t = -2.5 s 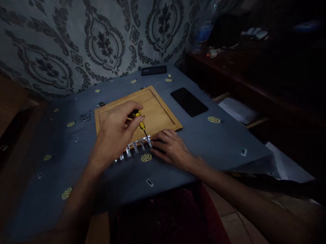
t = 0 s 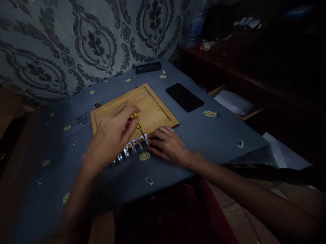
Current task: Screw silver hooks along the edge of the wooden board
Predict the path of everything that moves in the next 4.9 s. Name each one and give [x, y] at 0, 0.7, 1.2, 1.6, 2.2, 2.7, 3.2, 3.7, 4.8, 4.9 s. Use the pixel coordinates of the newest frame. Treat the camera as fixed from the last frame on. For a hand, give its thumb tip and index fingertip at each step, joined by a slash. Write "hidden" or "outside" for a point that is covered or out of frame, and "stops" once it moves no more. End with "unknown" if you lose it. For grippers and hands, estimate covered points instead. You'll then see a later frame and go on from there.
left hand: [136, 118]/[141, 113] [138, 119]/[138, 114] [138, 122]/[140, 116] [141, 120]/[143, 118] [140, 122]/[140, 112] [142, 123]/[143, 116] [132, 119]/[135, 109] [138, 121]/[141, 113] [144, 120]/[143, 115] [144, 120]/[143, 115]

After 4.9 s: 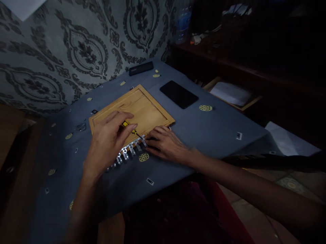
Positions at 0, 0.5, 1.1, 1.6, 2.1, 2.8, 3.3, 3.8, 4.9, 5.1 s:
left hand: [136, 123]/[135, 118] [131, 125]/[135, 116] [127, 125]/[132, 118] [129, 125]/[132, 117] [135, 125]/[136, 122] [132, 124]/[134, 118] [132, 124]/[133, 115] [131, 124]/[134, 118] [125, 127]/[128, 118] [126, 127]/[129, 119]

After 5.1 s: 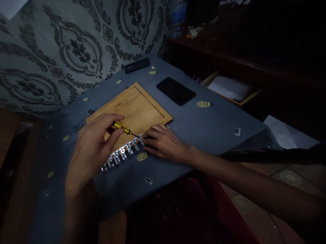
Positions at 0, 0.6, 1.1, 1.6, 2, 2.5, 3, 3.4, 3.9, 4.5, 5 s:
left hand: [121, 128]/[124, 119] [122, 127]/[125, 119] [126, 124]/[129, 117] [127, 125]/[130, 119] [125, 126]/[128, 120] [121, 127]/[125, 121] [119, 127]/[122, 120] [121, 126]/[124, 119] [122, 126]/[126, 119] [131, 124]/[130, 117] [126, 123]/[128, 113]

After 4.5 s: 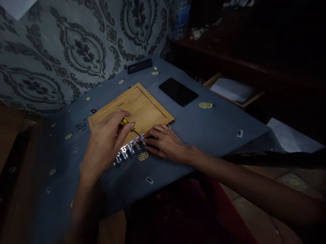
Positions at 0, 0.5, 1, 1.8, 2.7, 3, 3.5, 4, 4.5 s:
yellow and black screwdriver: [130, 126] [130, 127] [128, 127] [126, 129] [126, 129] [126, 129] [126, 128] [122, 128] [126, 129]
left hand: [134, 123]/[132, 116] [129, 122]/[131, 112] [126, 121]/[129, 116] [126, 120]/[128, 118] [125, 121]/[126, 118] [126, 121]/[127, 118] [125, 121]/[126, 116] [118, 120]/[121, 113] [123, 121]/[126, 116]

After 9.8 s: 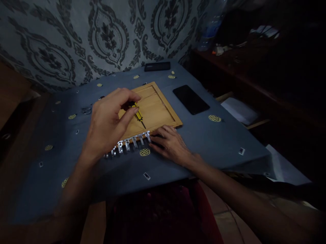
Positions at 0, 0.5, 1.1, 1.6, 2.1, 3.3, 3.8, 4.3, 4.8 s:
yellow and black screwdriver: [139, 115] [141, 118] [143, 119] stops
left hand: [135, 108]/[142, 103] [140, 109]/[144, 108] [142, 111]/[147, 108] [145, 113]/[149, 111] [145, 112]/[149, 111] [144, 111]/[148, 111] [148, 110]/[150, 112] [146, 113]/[150, 109] [146, 110]/[148, 108]

